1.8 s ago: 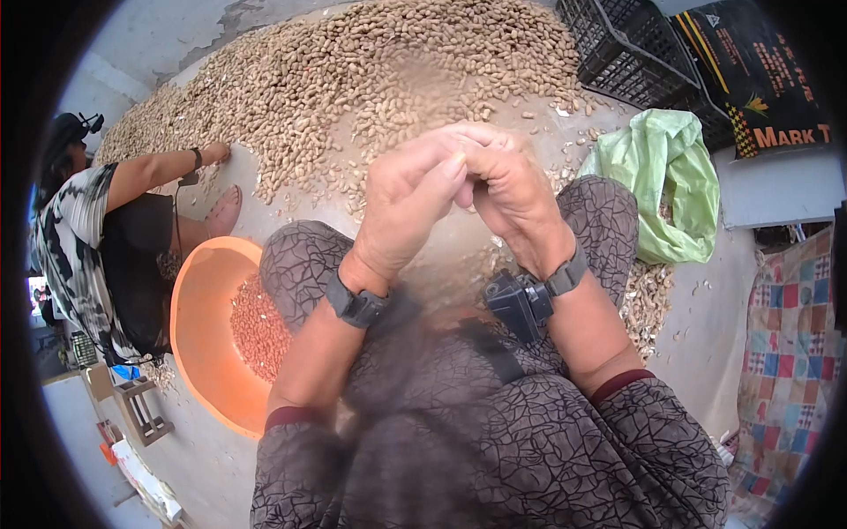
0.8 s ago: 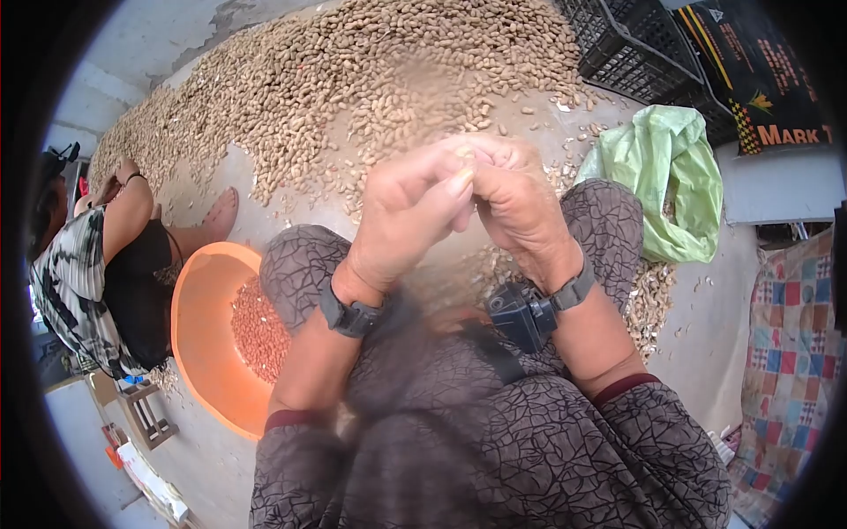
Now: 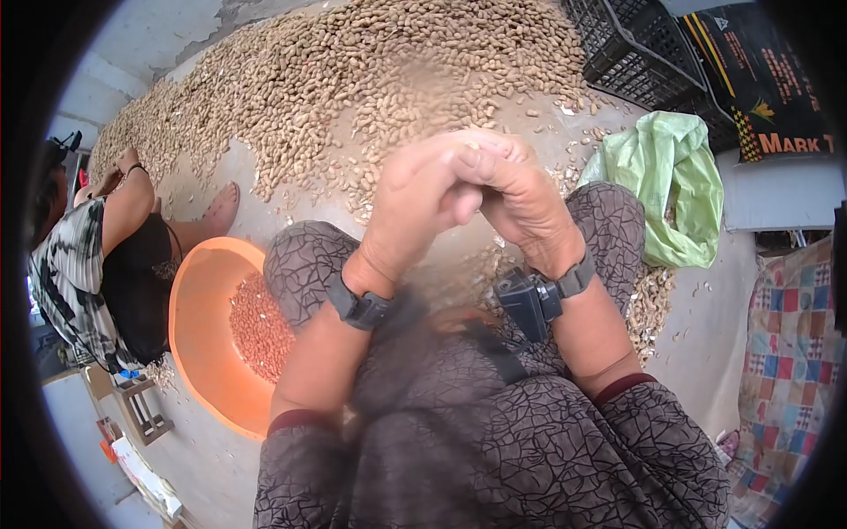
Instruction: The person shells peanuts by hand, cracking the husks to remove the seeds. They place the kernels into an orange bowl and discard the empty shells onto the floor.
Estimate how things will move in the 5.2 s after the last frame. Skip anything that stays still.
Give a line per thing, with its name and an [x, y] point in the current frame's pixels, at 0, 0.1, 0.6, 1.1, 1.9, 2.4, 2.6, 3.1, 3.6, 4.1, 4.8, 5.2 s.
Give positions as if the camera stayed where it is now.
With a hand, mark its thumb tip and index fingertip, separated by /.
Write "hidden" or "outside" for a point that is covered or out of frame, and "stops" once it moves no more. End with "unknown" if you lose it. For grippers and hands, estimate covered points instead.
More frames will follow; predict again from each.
peanut pod: hidden hidden hidden [457, 126] [463, 131] [472, 138] [468, 135] [455, 136] hidden hidden hidden [445, 160]
left hand: [460, 148]/[495, 152] [456, 153]/[497, 159] [473, 131]/[495, 139] [446, 125]/[464, 113] [456, 141]/[476, 117] [444, 133]/[488, 142] [442, 125]/[486, 140] [450, 137]/[472, 158] [457, 137]/[473, 151] [456, 138]/[477, 165] [423, 127]/[437, 156] [435, 127]/[453, 158]
right hand: [460, 148]/[439, 161] [463, 147]/[440, 163] [466, 132]/[441, 143] [474, 121]/[465, 132] [456, 144]/[442, 141] [456, 147]/[443, 150] [455, 147]/[447, 151] [468, 131]/[472, 148] [473, 122]/[471, 163] [463, 126]/[456, 166] [444, 153]/[459, 176] [455, 154]/[467, 178]

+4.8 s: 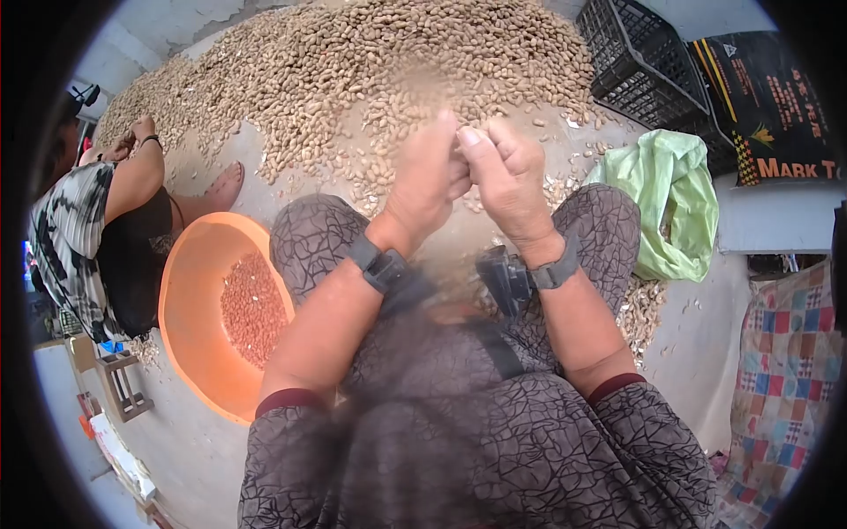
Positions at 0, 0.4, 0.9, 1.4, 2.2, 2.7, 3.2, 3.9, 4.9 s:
peanut pod: hidden [465, 144] [471, 148] [471, 146] [476, 141] [471, 139] [473, 152] [474, 154] [457, 178]
handful of red peanut kernels: hidden hidden hidden hidden hidden [459, 168] [450, 186] hidden hidden
left hand: [447, 113]/[457, 141] [458, 115]/[470, 145] [460, 123]/[467, 147] [458, 131]/[465, 150] [471, 135]/[487, 128] [463, 135]/[469, 148] [465, 153]/[471, 158] [468, 160]/[476, 168] [449, 173]/[474, 175]
right hand: [465, 137]/[477, 160] [476, 138]/[484, 162] [464, 162]/[486, 164] [481, 143]/[487, 160] [489, 132]/[482, 132] [490, 150]/[486, 145] [489, 160]/[488, 152] [488, 162]/[488, 154] [478, 185]/[457, 166]

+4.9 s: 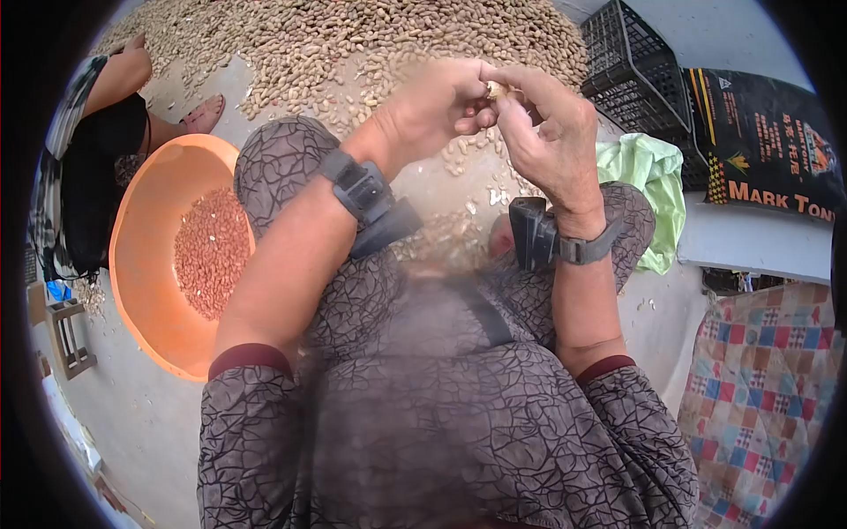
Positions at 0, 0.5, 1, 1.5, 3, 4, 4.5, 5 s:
peanut pod: hidden hidden hidden hidden [450, 32] [445, 4] outside outside
left hand: [488, 84]/[510, 92] [457, 78]/[476, 87] [406, 44]/[424, 41] outside [439, 13]/[441, 29] [429, 12]/[434, 20] outside [512, 1]/[527, 10]
right hand: [514, 100]/[499, 79] [521, 86]/[516, 85] [489, 101]/[491, 111] [456, 162]/[462, 164] [457, 22]/[453, 30] [435, 8]/[439, 7] outside outside

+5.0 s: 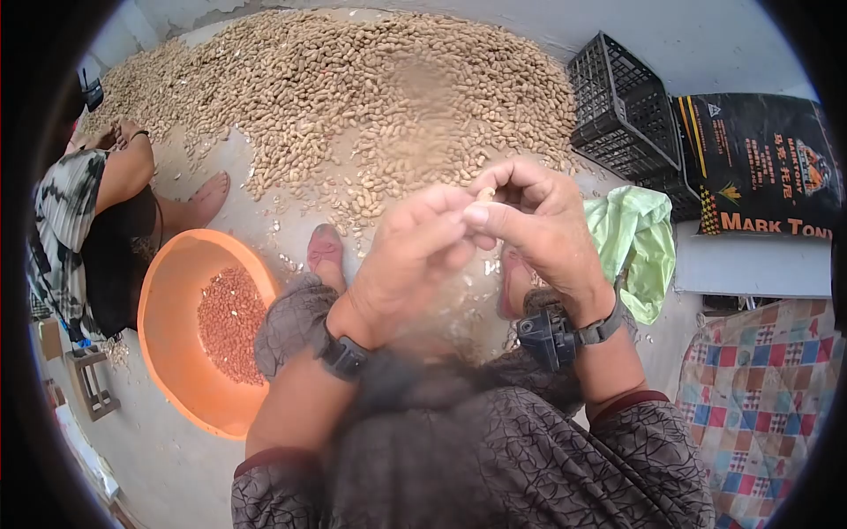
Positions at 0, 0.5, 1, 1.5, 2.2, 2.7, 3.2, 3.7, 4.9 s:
peanut pod: [486, 196] [525, 190] [537, 181] [530, 181] [523, 171] [513, 164] [508, 164] [520, 180] [530, 186]
left hand: [466, 217]/[484, 204] [511, 214]/[533, 188] [531, 198]/[543, 187] [517, 203]/[537, 180] [512, 183]/[532, 180] [515, 167]/[528, 159] [495, 159]/[511, 153] [497, 153]/[522, 152] [520, 175]/[537, 177]
right hand: [475, 208]/[480, 196] [526, 191]/[500, 197] [533, 178]/[511, 184] [526, 186]/[495, 181] [513, 182]/[494, 184] [526, 162]/[514, 180] [519, 159]/[511, 177] [543, 169]/[529, 171] [544, 182]/[534, 169]

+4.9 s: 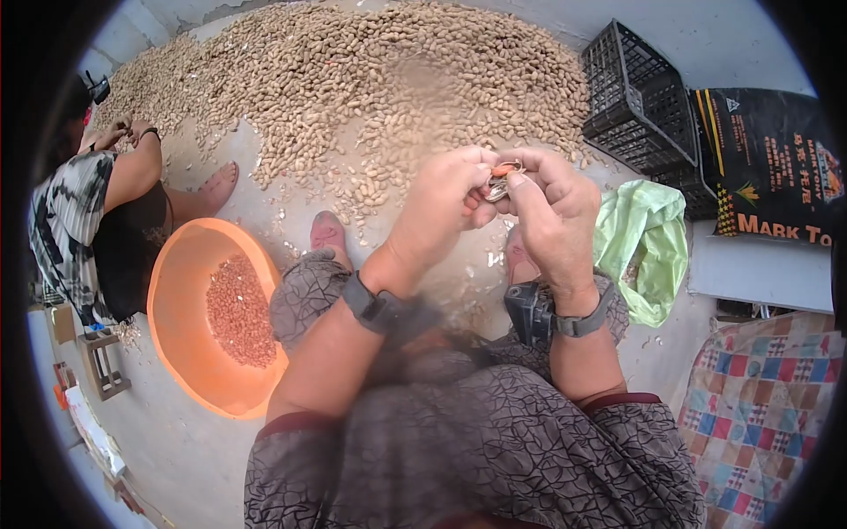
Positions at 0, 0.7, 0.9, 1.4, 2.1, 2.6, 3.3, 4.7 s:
peanut pod: [500, 180] [512, 184] [535, 175] hidden hidden hidden hidden hidden
peanut pod: hidden hidden hidden hidden hidden [438, 142] [451, 173] [445, 163]
handful of red peanut kernels: [472, 200] [434, 199] [422, 199] [394, 199] [381, 154] hidden hidden [436, 194]
left hand: [489, 168]/[511, 170] [497, 183]/[511, 183] [486, 169]/[498, 172] [408, 144]/[422, 161] [375, 130]/[388, 146] [364, 132]/[386, 134] [426, 155]/[438, 168] [431, 134]/[455, 162]
right hand: [514, 175]/[503, 161] [530, 180]/[522, 171] [556, 171]/[544, 162] [497, 203]/[498, 206] [478, 194]/[483, 199] [443, 147]/[441, 145] [453, 190]/[456, 168] [466, 194]/[465, 176]

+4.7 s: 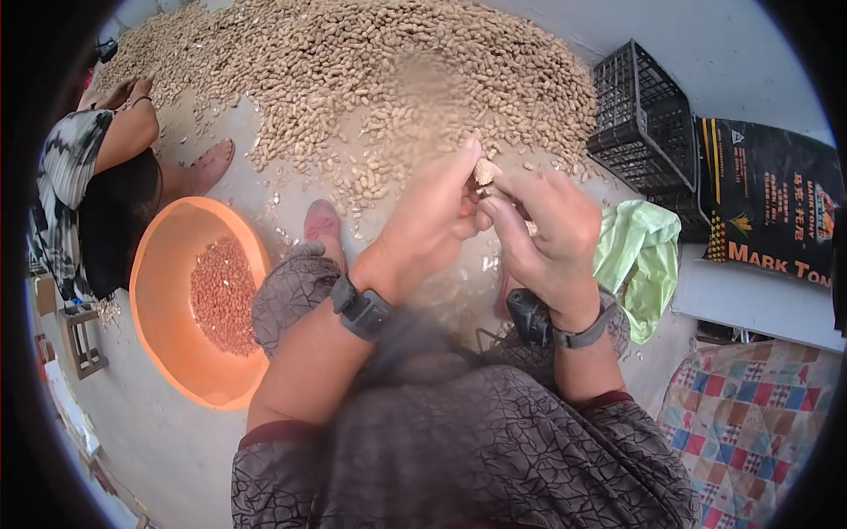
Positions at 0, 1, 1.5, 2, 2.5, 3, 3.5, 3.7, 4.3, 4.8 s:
peanut pod: [486, 173] [516, 177] [512, 183] [517, 196] [505, 209] [515, 210] [515, 222] [517, 217] [520, 209] hidden
handful of red peanut kernels: [468, 202] [467, 206] [473, 197] [478, 188] [477, 190] [477, 191] [480, 192] [482, 192] [486, 193] [389, 174]
left hand: [471, 139]/[493, 172] [487, 153]/[504, 167] [487, 152]/[488, 144] [520, 192]/[532, 183] [504, 190]/[507, 195] [505, 185]/[511, 183] [505, 214]/[507, 211] [505, 210]/[500, 211] [509, 193]/[506, 196] [398, 127]/[391, 161]
right hand: [506, 209]/[510, 191] [543, 170]/[528, 169] [539, 176]/[530, 171] [533, 184]/[523, 193] [518, 197]/[511, 202] [528, 199]/[518, 204] [523, 206]/[515, 224] [523, 202]/[516, 216] [536, 198]/[525, 216] [509, 192]/[508, 204]

